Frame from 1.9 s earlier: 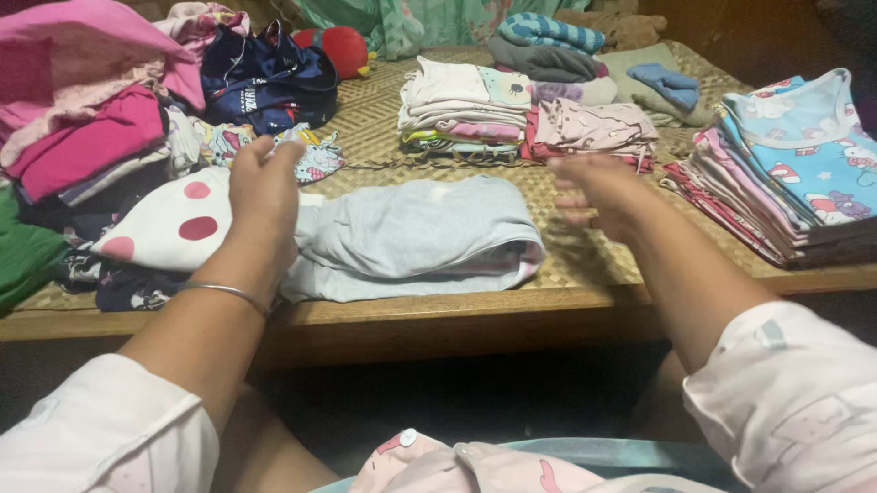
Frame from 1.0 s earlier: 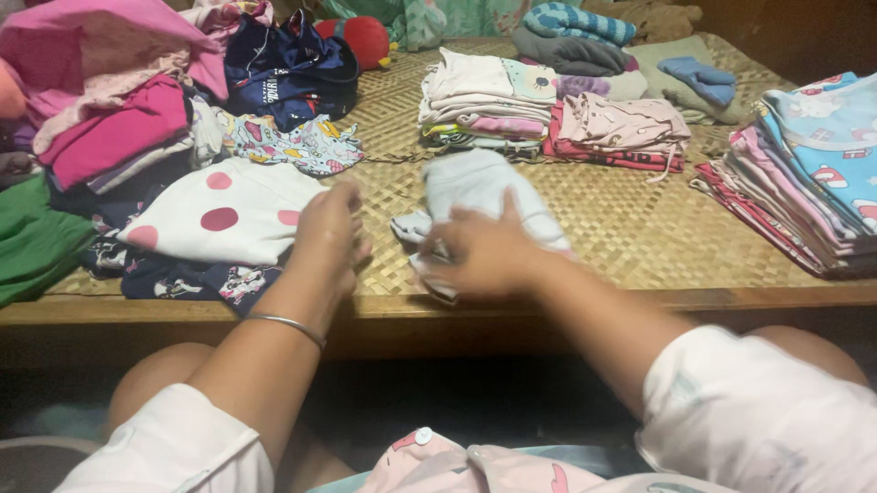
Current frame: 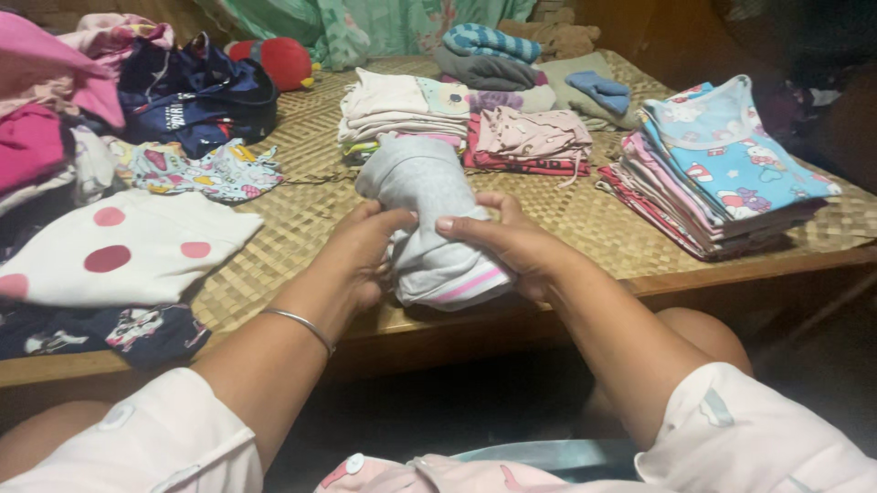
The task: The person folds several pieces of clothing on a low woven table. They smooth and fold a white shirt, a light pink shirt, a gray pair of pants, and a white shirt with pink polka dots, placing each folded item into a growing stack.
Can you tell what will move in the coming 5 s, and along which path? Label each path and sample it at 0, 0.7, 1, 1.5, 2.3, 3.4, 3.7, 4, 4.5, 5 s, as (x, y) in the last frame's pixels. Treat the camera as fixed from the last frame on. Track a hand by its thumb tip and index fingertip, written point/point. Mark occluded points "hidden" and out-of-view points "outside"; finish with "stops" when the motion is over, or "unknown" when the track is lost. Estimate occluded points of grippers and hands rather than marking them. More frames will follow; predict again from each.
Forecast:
light gray pants with pink-striped waistband: (432, 219) (803, 96) (872, 145) (848, 205) hidden hidden hidden hidden hidden hidden
bunch of magenta, striped and blue clothes: (27, 153) (27, 153) (27, 153) (27, 153) (27, 153) outside outside outside outside outside
left hand: (416, 214)/(410, 200) (524, 151)/(512, 135) (529, 161)/(517, 144) (495, 182)/(493, 179) (170, 203)/(161, 184) outside outside outside outside outside
right hand: (449, 227)/(476, 205) (815, 109)/(769, 98) (863, 138)/(828, 158) (705, 199)/(757, 245) (259, 196)/(264, 188) (118, 254)/(117, 223) (120, 257)/(119, 225) (119, 253)/(119, 222) (57, 201)/(60, 185) (80, 207)/(26, 139)

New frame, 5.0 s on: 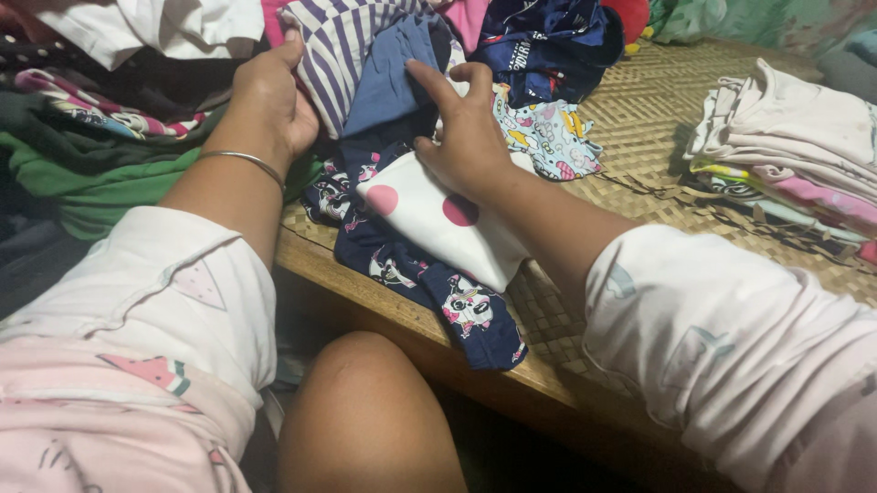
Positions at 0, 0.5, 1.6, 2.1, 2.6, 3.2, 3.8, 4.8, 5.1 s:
white shirt with pink polka dots: (441, 216) (441, 216) (494, 235) (768, 308) (796, 298) (725, 291) (757, 333) (769, 322) (766, 337)
bunch of magenta, striped and blue clothes: (363, 66) (373, 69) (507, 155) stops
left hand: (289, 32)/(309, 27) (307, 42)/(322, 43) (459, 228)/(437, 203) (747, 420)/(705, 352) (715, 226)/(711, 222) (565, 244)/(552, 189) (620, 324)/(619, 309) (610, 287)/(591, 260) (614, 216)/(610, 226)
right hand: (426, 147)/(418, 71) (432, 133)/(429, 105) (521, 296)/(507, 270) (825, 307)/(759, 263) outside (857, 322)/outside outside/(864, 364) (839, 394)/(826, 358) outside

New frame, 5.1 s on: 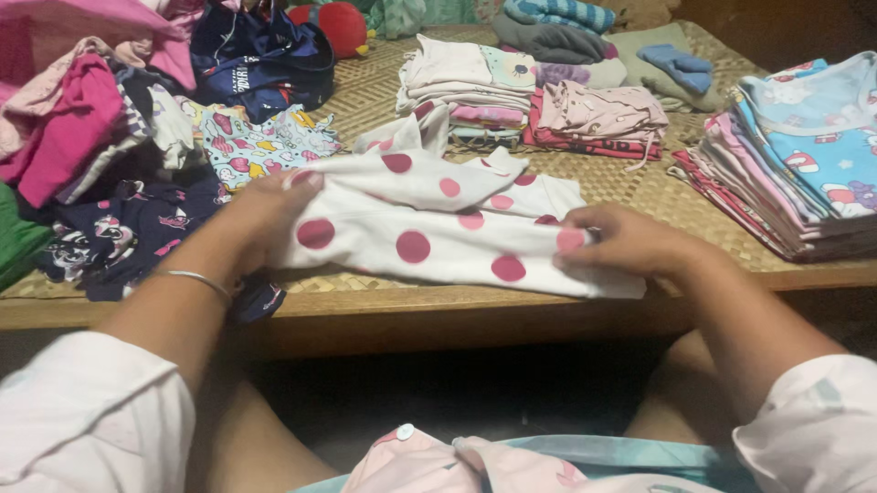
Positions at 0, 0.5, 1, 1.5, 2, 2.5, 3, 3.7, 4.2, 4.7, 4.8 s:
white shirt with pink polka dots: (438, 226) (470, 188) (426, 58) (447, 214) (455, 215) (449, 205) (427, 205) (410, 231) (410, 229) (414, 230) (414, 221)
left hand: (322, 179)/(334, 190) (310, 127)/(312, 135) (229, 34)/(231, 33) (303, 287)/(284, 293) (345, 236)/(339, 239) (334, 185)/(323, 169) (311, 225)/(281, 201) (317, 237)/(301, 214) (318, 234)/(299, 219) (333, 246)/(313, 231) (332, 245)/(312, 231)
right hand: (560, 261)/(561, 238) (653, 156)/(647, 151) (637, 70)/(646, 34) (656, 276)/(632, 267) (656, 260)/(642, 253) (584, 222)/(584, 208) (507, 181)/(508, 167) (368, 166)/(351, 156) (382, 170)/(368, 162) (381, 161)/(371, 159) (388, 135)/(378, 125)

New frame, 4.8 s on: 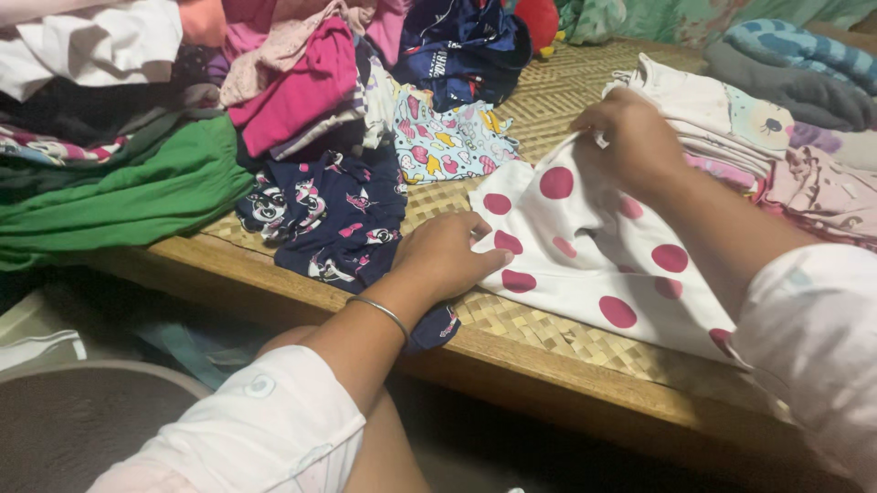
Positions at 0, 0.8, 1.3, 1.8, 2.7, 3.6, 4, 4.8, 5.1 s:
white shirt with pink polka dots: (596, 253) (627, 260) (659, 265) (644, 251) (659, 253) (631, 250) (638, 260) (658, 271) (658, 271)
bunch of magenta, striped and blue clothes: (302, 93) (302, 93) (302, 93) (302, 93) (302, 93) (302, 93) (302, 93) (321, 76) (279, 76)
left hand: (507, 260)/(482, 235) (493, 260)/(483, 223) (486, 247)/(486, 233) (492, 252)/(493, 224) (542, 303)/(553, 217) (496, 254)/(491, 227) (474, 244)/(479, 229) (310, 122)/(282, 88) (227, 81)/(236, 99)
right hand: (588, 146)/(580, 132) (785, 347)/(795, 312) outside (854, 330)/(859, 319) (858, 183)/(862, 147) (822, 306)/(816, 273) (688, 246)/(697, 217) (518, 284)/(531, 240) (518, 283)/(531, 239)

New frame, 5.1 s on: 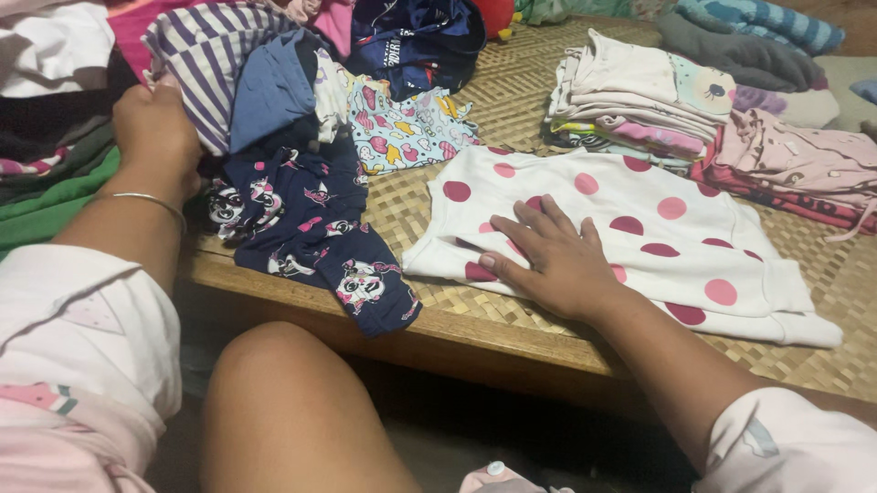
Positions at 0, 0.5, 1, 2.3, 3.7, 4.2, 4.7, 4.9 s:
bunch of magenta, striped and blue clothes: (226, 75) (260, 63) (233, 59) (247, 78) (181, 45) (194, 28) (245, 37) (257, 53)
dark gray shorts: hidden hidden hidden hidden (229, 60) (229, 60) (301, 81) (326, 97)
cream garment: (330, 96) (330, 96) (330, 96) (330, 96) (330, 96) (330, 96) (286, 67) (306, 79)
left hand: (171, 84)/(183, 102) (255, 105)/(202, 47) (227, 85)/(175, 68) (341, 143)/(298, 38) (164, 50)/(155, 31) (173, 54)/(173, 35) (266, 82)/(254, 56) (327, 156)/(276, 74)

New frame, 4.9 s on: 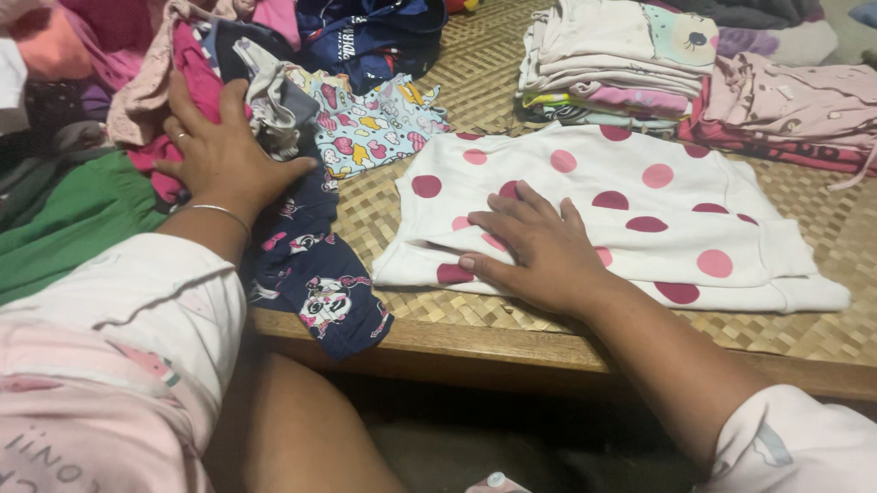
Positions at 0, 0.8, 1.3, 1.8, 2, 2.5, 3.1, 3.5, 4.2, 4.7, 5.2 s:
bunch of magenta, striped and blue clothes: (208, 75) (185, 76) (171, 76) (173, 66) (194, 82) (210, 125) stops
dark gray shorts: (295, 103) (295, 103) (280, 78) (292, 73) (357, 55) (508, 239) (505, 238) (580, 212) (588, 153) (581, 183) (570, 214)
cream garment: (267, 93) (256, 93) (266, 99) (324, 132) (333, 153) (359, 159) (324, 152) stops
left hand: (301, 168)/(237, 93) (230, 106)/(214, 99) (250, 122)/(211, 92) (216, 104)/(191, 85) (235, 123)/(206, 97) (354, 136)/(348, 150) (517, 149)/(512, 157) (514, 219)/(494, 173) outside (526, 183)/(518, 199) (418, 195)/(420, 216)
right hand: (467, 266)/(475, 220) (325, 114)/(334, 103) (272, 89)/(282, 77) outside outside (600, 146)/(563, 164) (540, 206)/(537, 179) (744, 122)/(686, 111) (869, 38)/outside (707, 196)/(705, 207) (861, 209)/(869, 223)

